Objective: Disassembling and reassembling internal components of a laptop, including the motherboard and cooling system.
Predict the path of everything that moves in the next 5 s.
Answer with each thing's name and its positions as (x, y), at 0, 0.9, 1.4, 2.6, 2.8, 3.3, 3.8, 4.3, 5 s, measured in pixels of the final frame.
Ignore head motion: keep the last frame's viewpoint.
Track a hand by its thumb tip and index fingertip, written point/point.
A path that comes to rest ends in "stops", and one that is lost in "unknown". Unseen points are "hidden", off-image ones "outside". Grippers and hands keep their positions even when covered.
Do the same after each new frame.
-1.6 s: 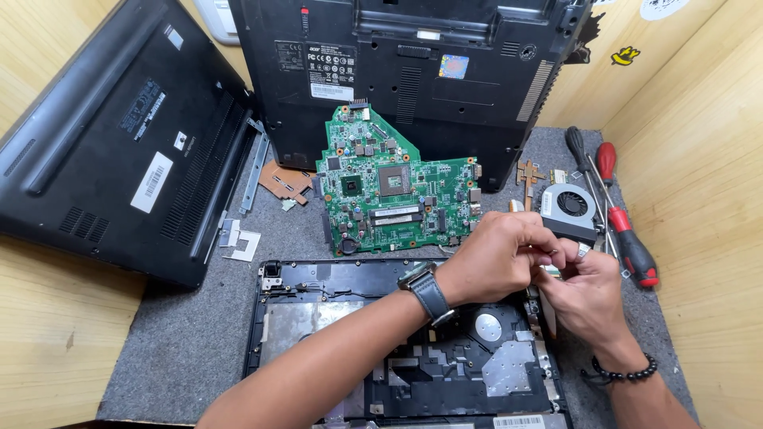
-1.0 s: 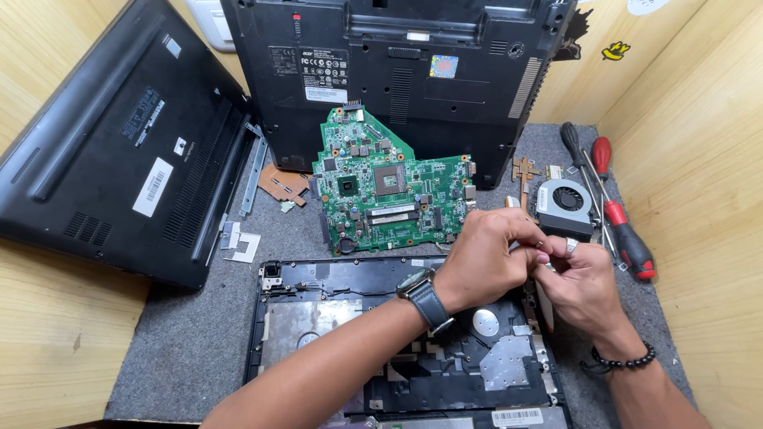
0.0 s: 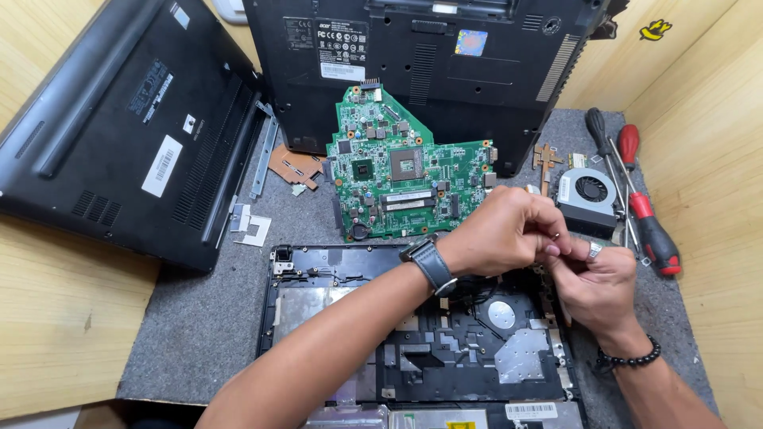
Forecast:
green laptop motherboard: (408, 176) (408, 176) (408, 176) (408, 176) (408, 176) (408, 176) (451, 203) (520, 382) (491, 377)
thin red precision tool: hidden hidden hidden hidden (613, 195) (585, 218) (577, 232) (567, 248) (567, 248)
left hand: (555, 244)/(566, 252) (553, 238)/(568, 241) (552, 251)/(571, 249) (322, 189)/(324, 182) (321, 193)/(318, 176) (336, 203)/(339, 197) (346, 222)/(354, 210) (307, 424)/(309, 382) outside/(299, 398)
right hand: (546, 248)/(548, 267) (542, 251)/(543, 228) (549, 254)/(538, 249) (555, 223)/(558, 210) (621, 212)/(609, 193) (582, 223)/(592, 203) (529, 215)/(526, 204) (639, 386)/(637, 366) (579, 394)/(602, 341)

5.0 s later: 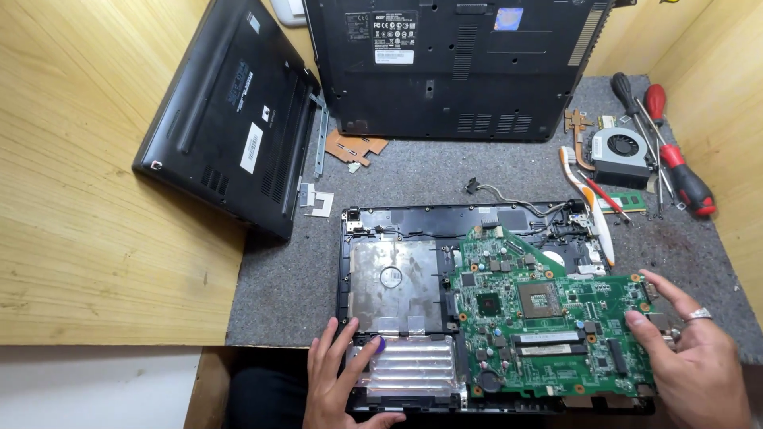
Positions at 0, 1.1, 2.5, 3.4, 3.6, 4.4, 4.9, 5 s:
green laptop motherboard: (544, 317) (539, 331) (527, 305) (499, 276) stops
open black laptop chassis: (467, 304) (470, 303) (464, 284) (449, 255) stops
left hand: (404, 412)/(379, 339) (409, 414)/(379, 342) (409, 389)/(388, 332) (461, 269)/(464, 223) (462, 277)/(460, 228) (469, 233)/(466, 190) (475, 241)/(464, 202) (478, 240)/(466, 202)
right hand: (630, 315)/(646, 270) (617, 333)/(625, 289) (497, 367)/(488, 303) (531, 206)/(528, 180) (518, 215)/(505, 178) (505, 209)/(487, 189) (486, 216)/(478, 204) (485, 213)/(477, 204)

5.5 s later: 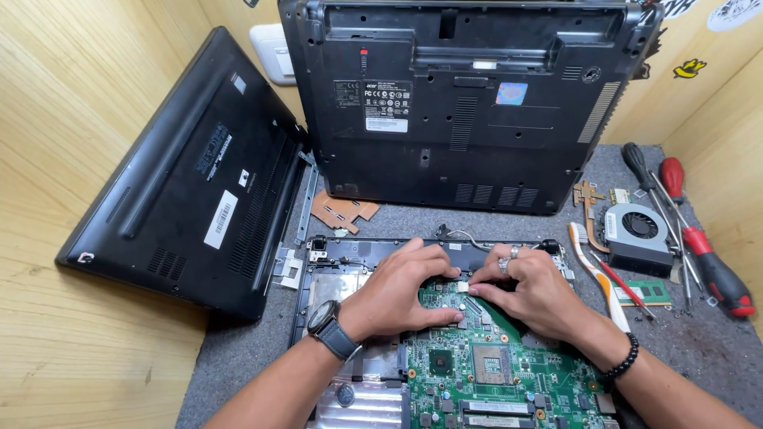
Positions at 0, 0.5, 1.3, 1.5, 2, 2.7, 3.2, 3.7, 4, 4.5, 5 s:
gray display cable with black connector: (475, 242) (475, 242) (475, 242) (475, 242) (487, 251) (484, 296) (477, 298) (480, 299) (480, 299) (483, 284) (482, 292)
left hand: (458, 317)/(454, 280) (464, 316)/(455, 281) (451, 300)/(456, 263) (453, 327)/(458, 292) (450, 323)/(453, 291) stops
right hand: (472, 286)/(468, 284) (469, 290)/(466, 285) (602, 207)/(600, 207) (501, 274)/(483, 234) (499, 261)/(483, 242) (490, 288)/(473, 287) (481, 285)/(473, 300) (474, 303)/(474, 302) (473, 302)/(474, 306) (477, 311)/(486, 315) (483, 300)/(483, 306)

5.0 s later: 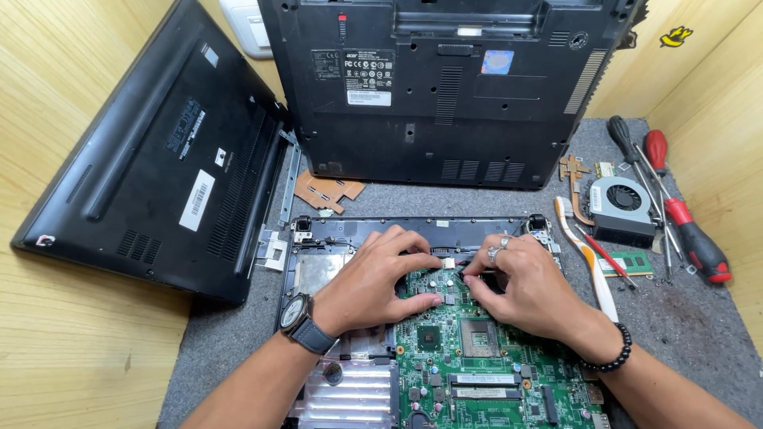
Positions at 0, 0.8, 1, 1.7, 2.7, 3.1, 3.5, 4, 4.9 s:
right hand: (470, 276)/(471, 283) (464, 279)/(466, 285) (462, 278)/(467, 287) (478, 280)/(458, 293) (464, 279)/(469, 257) (464, 275)/(465, 244) (462, 279)/(461, 247) (474, 262)/(477, 265) (477, 255)/(478, 262)

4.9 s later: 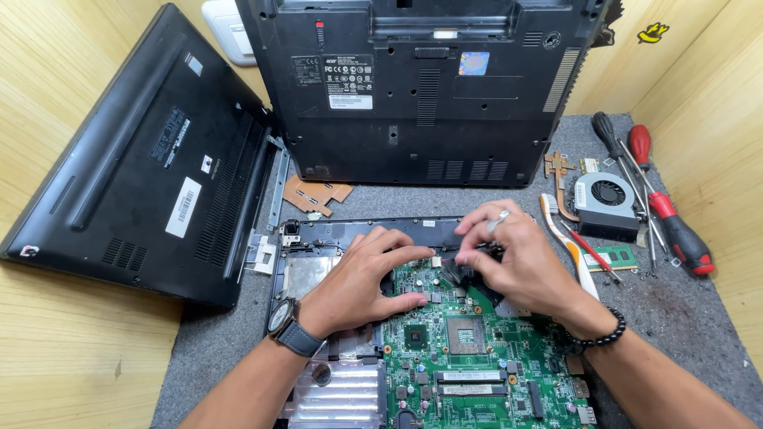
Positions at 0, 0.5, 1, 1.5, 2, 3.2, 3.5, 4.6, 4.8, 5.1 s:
left hand: (426, 300)/(431, 256) (426, 302)/(431, 260) (424, 302)/(436, 279) (425, 301)/(434, 283) (426, 300)/(432, 285) (424, 300)/(432, 282) stops
right hand: (462, 253)/(464, 260) (460, 267)/(465, 267) (454, 272)/(462, 266) (453, 273)/(448, 273) (454, 274)/(449, 276) (452, 280)/(458, 274) (453, 270)/(462, 265) (457, 268)/(463, 271) (456, 274)/(461, 276) (454, 271)/(456, 273)

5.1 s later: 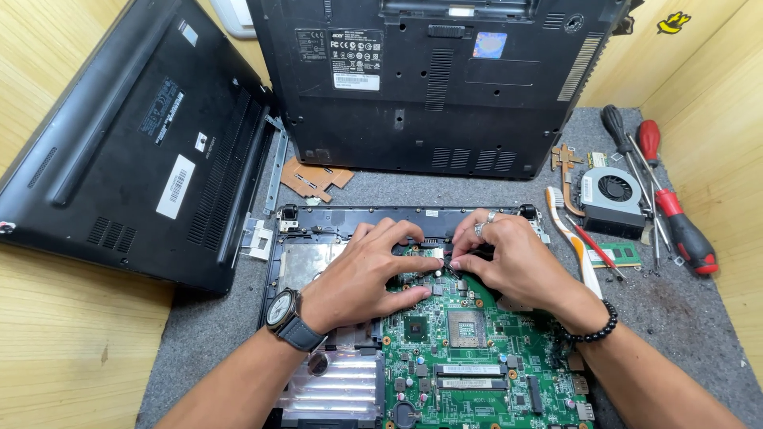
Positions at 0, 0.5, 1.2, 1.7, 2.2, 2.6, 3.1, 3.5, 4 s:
thin red precision tool: (595, 248) (595, 248) (595, 248) (595, 248) (595, 248) (593, 248) (611, 219) (611, 208) (491, 258)
left hand: (428, 293)/(434, 269) (425, 294)/(437, 271) (427, 292)/(440, 267) (428, 293)/(440, 253) (425, 292)/(442, 254) (426, 289)/(454, 246) (427, 291)/(446, 247) (427, 287)/(438, 252) (435, 298)/(443, 276)
right hand: (457, 263)/(459, 265) (452, 266)/(454, 267) (457, 263)/(458, 261) (449, 272)/(457, 263) (449, 275)/(456, 266) (592, 243)/(606, 252) (611, 236)/(627, 235) (594, 222)/(604, 218) (483, 268)/(489, 260)

